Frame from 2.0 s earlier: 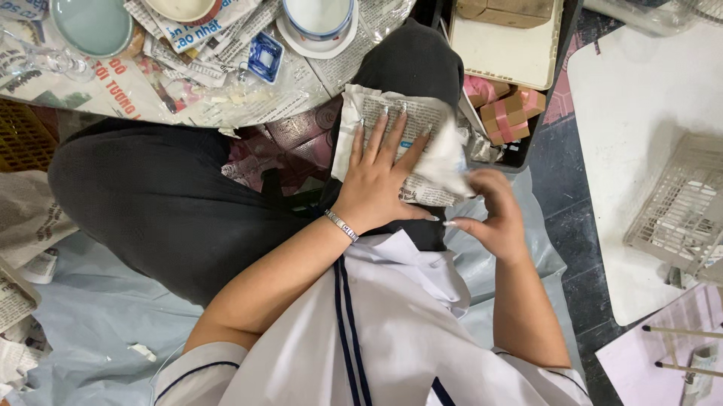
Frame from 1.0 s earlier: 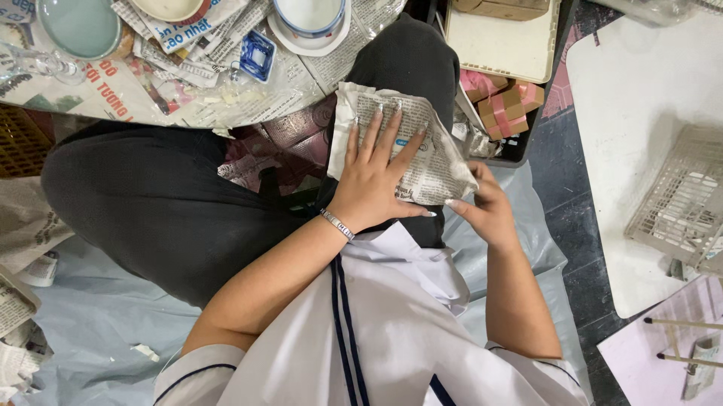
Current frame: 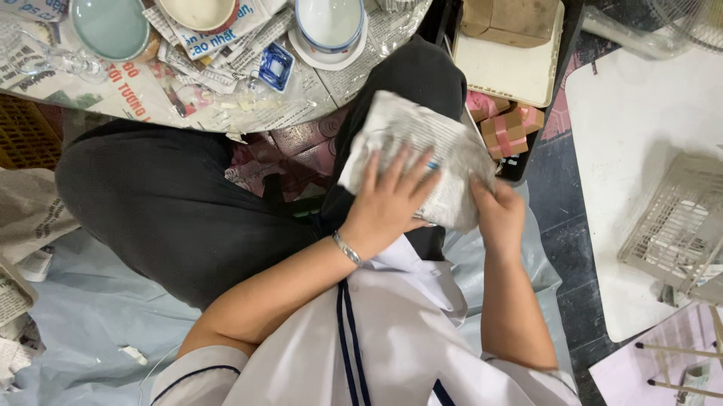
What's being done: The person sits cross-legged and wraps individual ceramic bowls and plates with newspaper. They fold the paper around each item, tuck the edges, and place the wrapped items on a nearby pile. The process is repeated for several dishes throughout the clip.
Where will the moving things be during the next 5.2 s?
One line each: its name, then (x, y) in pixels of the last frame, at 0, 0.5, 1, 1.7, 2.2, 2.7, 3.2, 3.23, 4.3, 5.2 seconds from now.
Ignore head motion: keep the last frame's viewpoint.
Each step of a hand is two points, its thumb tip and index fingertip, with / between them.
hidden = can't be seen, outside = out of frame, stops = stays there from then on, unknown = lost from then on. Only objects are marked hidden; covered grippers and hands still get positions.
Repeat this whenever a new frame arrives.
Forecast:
folded newspaper sheet with blue 'tạo số' print: (418, 161) (412, 203) (413, 206) (406, 178) (404, 168) (401, 168) (405, 168) (406, 168) (408, 164) (410, 187)
left hand: (424, 219)/(441, 169) (389, 217)/(422, 215) (383, 224)/(417, 230) (379, 196)/(382, 190) (365, 163)/(365, 162) (380, 193)/(349, 154) (403, 222)/(414, 177) (404, 223)/(413, 176) (410, 232)/(415, 191) (392, 237)/(396, 208)
right hand: (476, 181)/(473, 178) (476, 260)/(482, 231) (455, 237)/(449, 177) (442, 170)/(446, 163) (438, 147)/(452, 139) (435, 142)/(460, 137) (443, 152)/(471, 142) (446, 155)/(472, 147) (441, 179)/(433, 168) (443, 213)/(433, 207)

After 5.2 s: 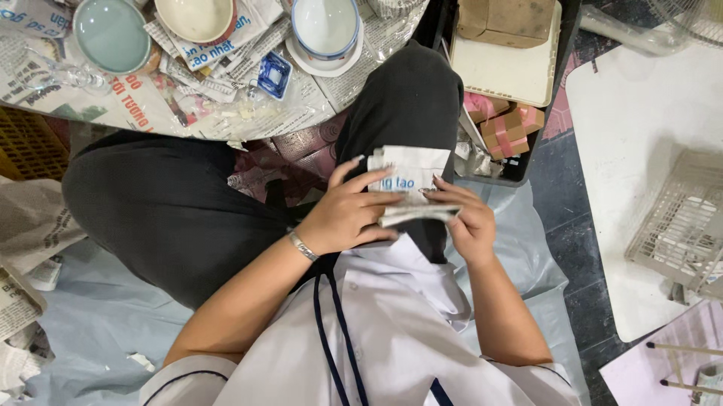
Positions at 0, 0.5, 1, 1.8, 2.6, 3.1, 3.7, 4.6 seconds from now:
folded newspaper sheet with blue 'tạo số' print: (411, 186) (404, 183) (187, 74) (211, 38) (185, 20) stops
red bowl with cream interior: (197, 15) (197, 15) (197, 15) (263, 13) (184, 7) stops
crumpled newspaper sheet with blue 'Ngọc Linh' print: hidden hidden outside outside outside outside outside (241, 131)
small brown cup with white interior: hidden hidden hidden hidden hidden hidden outside (247, 138)
left hand: (394, 236)/(397, 207) (389, 183)/(354, 147) (183, 92)/(189, 86) (201, 60)/(202, 90) (254, 126)/(253, 107) (303, 168)/(305, 146) (297, 162)/(307, 138) (240, 159)/(233, 113)
right hand: (444, 212)/(434, 206) (428, 184)/(441, 172) (287, 69)/(279, 42) (292, 43)/(295, 36) (303, 18)/outside outside outside (262, 147)/(246, 130)

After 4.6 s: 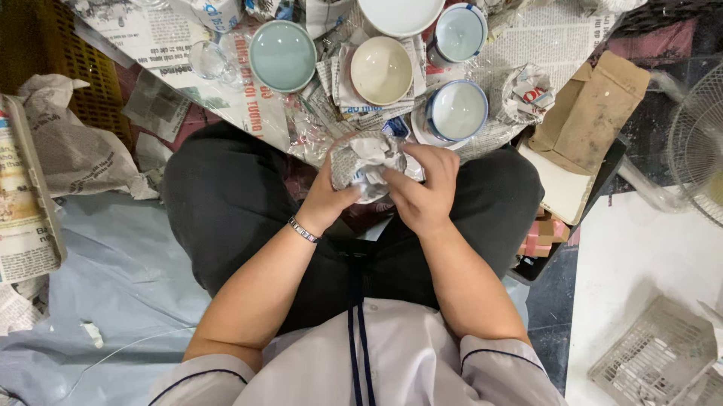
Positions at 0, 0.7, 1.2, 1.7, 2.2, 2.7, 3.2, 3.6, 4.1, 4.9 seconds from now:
crumpled newspaper sheet with blue 'Ngọc Linh' print: (371, 165) (378, 156) (377, 144) (360, 136) (386, 143) (406, 156) (493, 276) (494, 228) (504, 226) (475, 227)
small brown cup with white interior: (366, 169) (357, 173) (373, 172) (412, 152) (575, 17) (565, 11) hidden hidden hidden hidden
left hand: (359, 187)/(354, 140) (333, 166)/(342, 137) (348, 160)/(352, 146) (320, 160)/(328, 150) (327, 149)/(339, 168) (351, 165)/(362, 174) (450, 243)/(455, 218) (466, 244)/(441, 199) (470, 242)/(476, 202) (445, 243)/(452, 220)
right hand: (386, 185)/(388, 170) (424, 172)/(443, 154) (391, 163)/(400, 122) (433, 153)/(449, 118) (591, 26)/(586, 20) (603, 36)/(624, 19) (449, 336)/(516, 349) (445, 302)/(526, 297) (466, 298)/(533, 263) (512, 236)/(511, 228)

